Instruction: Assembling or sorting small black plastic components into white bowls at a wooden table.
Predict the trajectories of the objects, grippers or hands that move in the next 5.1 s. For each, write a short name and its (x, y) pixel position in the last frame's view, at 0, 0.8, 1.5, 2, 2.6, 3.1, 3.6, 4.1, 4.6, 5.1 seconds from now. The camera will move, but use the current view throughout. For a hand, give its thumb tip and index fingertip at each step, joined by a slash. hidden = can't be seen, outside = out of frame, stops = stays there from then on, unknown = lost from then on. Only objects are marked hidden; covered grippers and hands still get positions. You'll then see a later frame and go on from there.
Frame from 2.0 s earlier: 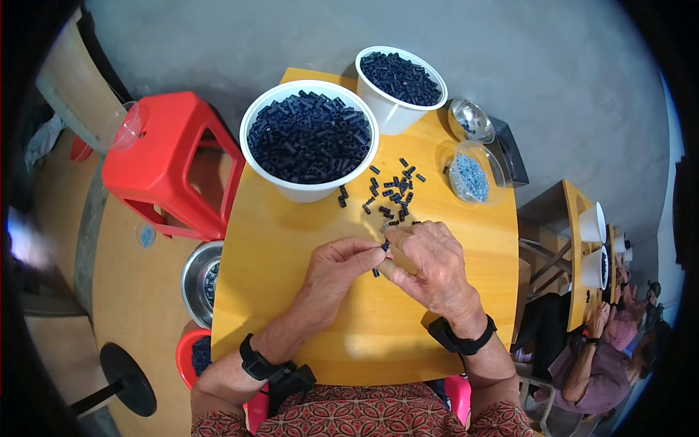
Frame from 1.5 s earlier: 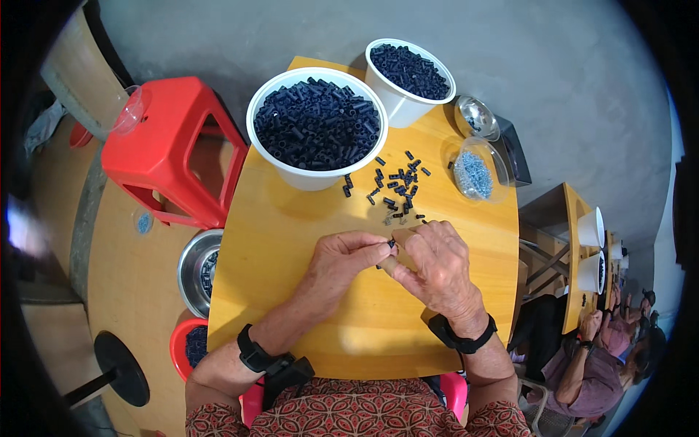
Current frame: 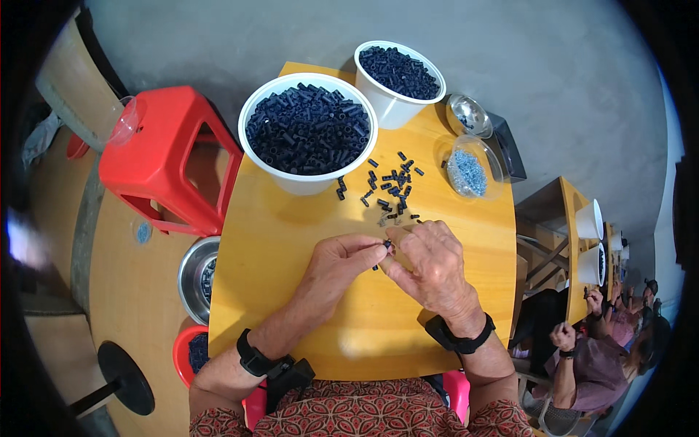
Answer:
small black plastic tube: (388, 244) (290, 201) hidden hidden hidden hidden hidden hidden hidden hidden
small black plastic tube: hidden hidden hidden hidden hidden (386, 191) (391, 199) (390, 223) (389, 239) (393, 233)
left hand: (383, 252)/(390, 249) (285, 216)/(289, 206) (230, 264)/(244, 253) (369, 203)/(376, 199) (347, 204)/(355, 199) (349, 204)/(356, 199) (356, 208)/(363, 202) (384, 231)/(383, 220) (384, 236)/(384, 218) (385, 238)/(388, 229)
right hand: (390, 256)/(397, 244) (421, 239)/(427, 217) (443, 218)/(444, 213) (434, 221)/(434, 214) (432, 224)/(433, 217) (397, 196)/(401, 191) (400, 204)/(403, 202) (398, 236)/(402, 217) (392, 253)/(395, 233) (403, 245)/(403, 227)

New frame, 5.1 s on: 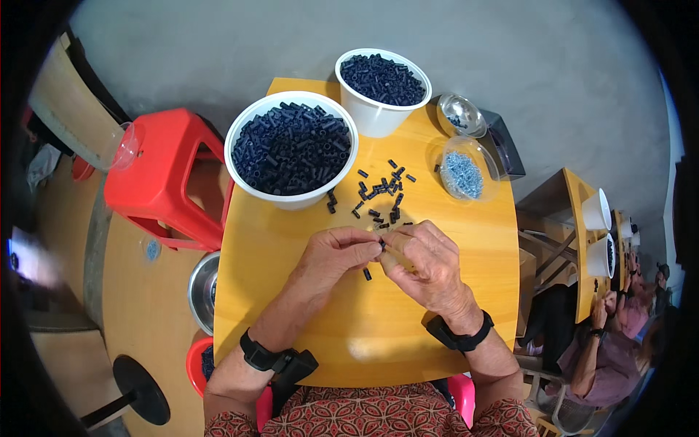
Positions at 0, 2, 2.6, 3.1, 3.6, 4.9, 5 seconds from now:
small black plastic tube: (382, 244) (354, 217) (381, 233) (376, 231) (384, 235) (380, 243) (383, 247)
left hand: (376, 248)/(379, 239) (355, 224)/(353, 218) (378, 243)/(377, 236) (373, 238)/(371, 230) (380, 244)/(382, 233) (374, 246)/(377, 238) (378, 248)/(380, 243)
right hand: (392, 255)/(390, 238) (390, 223)/(389, 216) (403, 225)/(403, 220) (388, 247)/(387, 240) (399, 239)/(401, 234) (391, 258)/(392, 250) (392, 261)/(395, 247)

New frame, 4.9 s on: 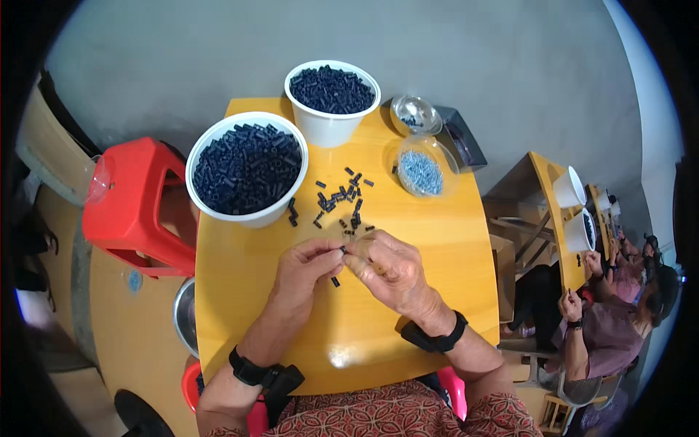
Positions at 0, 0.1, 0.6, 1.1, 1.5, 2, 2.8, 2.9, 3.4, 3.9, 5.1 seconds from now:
small black plastic tube: (343, 249) (347, 252) (346, 258) (323, 237) (324, 236) (318, 233) (324, 230) (326, 229) (333, 235) (337, 237) (344, 244)
tiny metal clip: hidden hidden hidden hidden hidden hidden (333, 236) (334, 230) (345, 229) (343, 231) hidden
left hand: (338, 252)/(340, 244) (342, 254)/(344, 249) (344, 262)/(344, 254) (323, 244)/(324, 238) (325, 242)/(323, 237) (320, 240)/(318, 234) (326, 239)/(321, 229) (328, 239)/(323, 230) (330, 244)/(330, 235) (335, 244)/(335, 237) (342, 252)/(344, 242)
right hand: (355, 262)/(355, 254) (357, 264)/(357, 251) (356, 269)/(354, 253) (380, 200)/(380, 193) (366, 194)/(369, 187) (363, 203)/(366, 197) (341, 242)/(341, 235) (338, 240)/(339, 234) (355, 232)/(354, 227) (350, 234)/(351, 231) (356, 245)/(357, 244)

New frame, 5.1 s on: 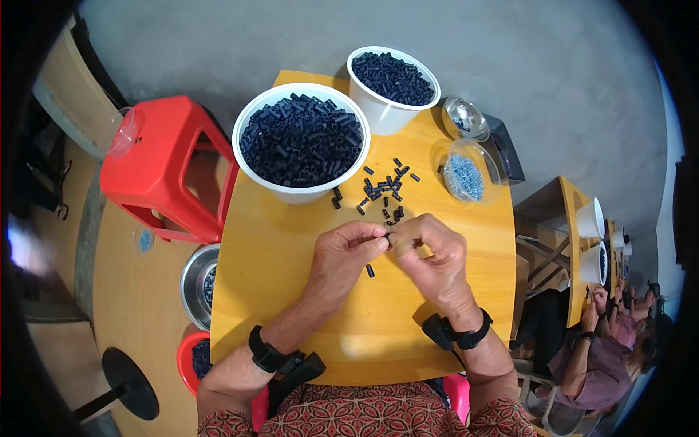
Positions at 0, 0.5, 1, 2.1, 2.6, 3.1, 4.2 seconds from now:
left hand: (384, 243)/(386, 234) (384, 239)/(388, 234) (384, 241)/(390, 236) (386, 242)/(394, 242) (390, 245)/(395, 241) (386, 242)/(392, 237) (387, 249)/(393, 255)
right hand: (400, 239)/(402, 238) (394, 249)/(400, 218) (398, 250)/(398, 225) (396, 255)/(403, 231) (405, 243)/(403, 235) (402, 250)/(409, 231) (394, 256)/(403, 246)

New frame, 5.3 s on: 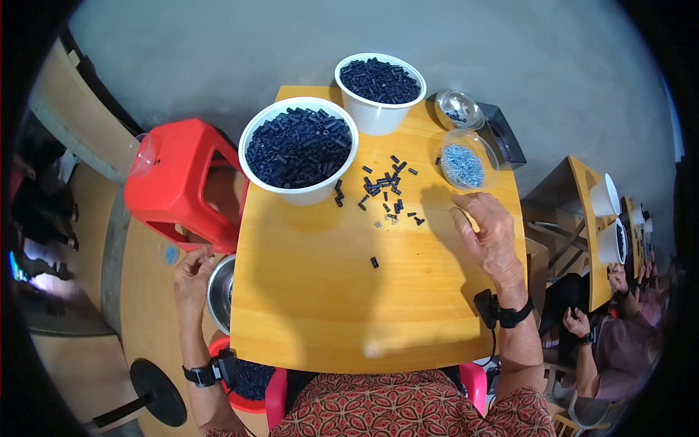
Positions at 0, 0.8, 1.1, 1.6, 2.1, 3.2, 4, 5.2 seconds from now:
small black plastic tube: hidden hidden hidden hidden (374, 205) (375, 239) (372, 240) (347, 217)
left hand: (211, 260)/(209, 251) (369, 258)/(371, 251) (362, 238)/(367, 233) (351, 230)/(358, 226) (352, 226)/(358, 218) (369, 236)/(375, 233) (367, 239)/(374, 239) (347, 221)/(347, 216)
right hand: (461, 215)/(461, 202) (499, 182)/(500, 175) (480, 180)/(478, 172) (401, 159)/(407, 158) (380, 214)/(384, 206) (382, 247)/(376, 232) (376, 250)/(376, 234) (399, 223)/(398, 220)

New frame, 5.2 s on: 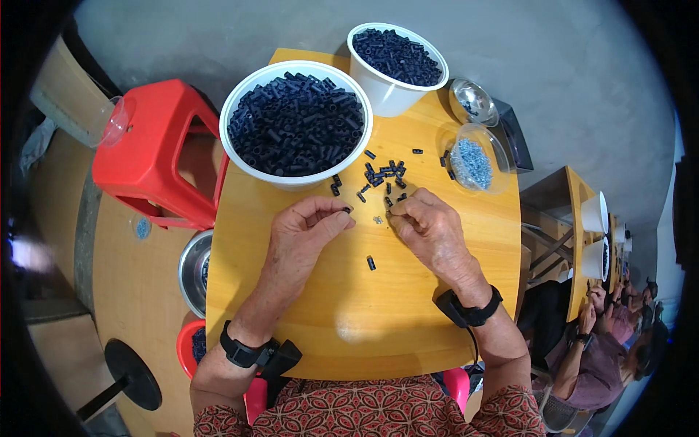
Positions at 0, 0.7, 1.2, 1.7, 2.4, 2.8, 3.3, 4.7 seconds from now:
small black plastic tube: (346, 211) (364, 222) (380, 233) (384, 239) (378, 237) hidden hidden (343, 203)
tiny metal clip: hidden (392, 211) (390, 236) hidden hidden hidden hidden hidden
left hand: (347, 216)/(347, 209) (362, 229)/(363, 220) (376, 241)/(378, 231) (376, 246)/(378, 235) (374, 242)/(377, 233) (371, 244)/(379, 237) (376, 255)/(380, 246) (341, 210)/(340, 202)
right hand: (401, 220)/(401, 216) (400, 218)/(400, 212) (398, 243)/(398, 233) (396, 243)/(392, 234) (393, 250)/(391, 235) (386, 255)/(386, 241) (387, 260)/(389, 244) (363, 204)/(363, 200)

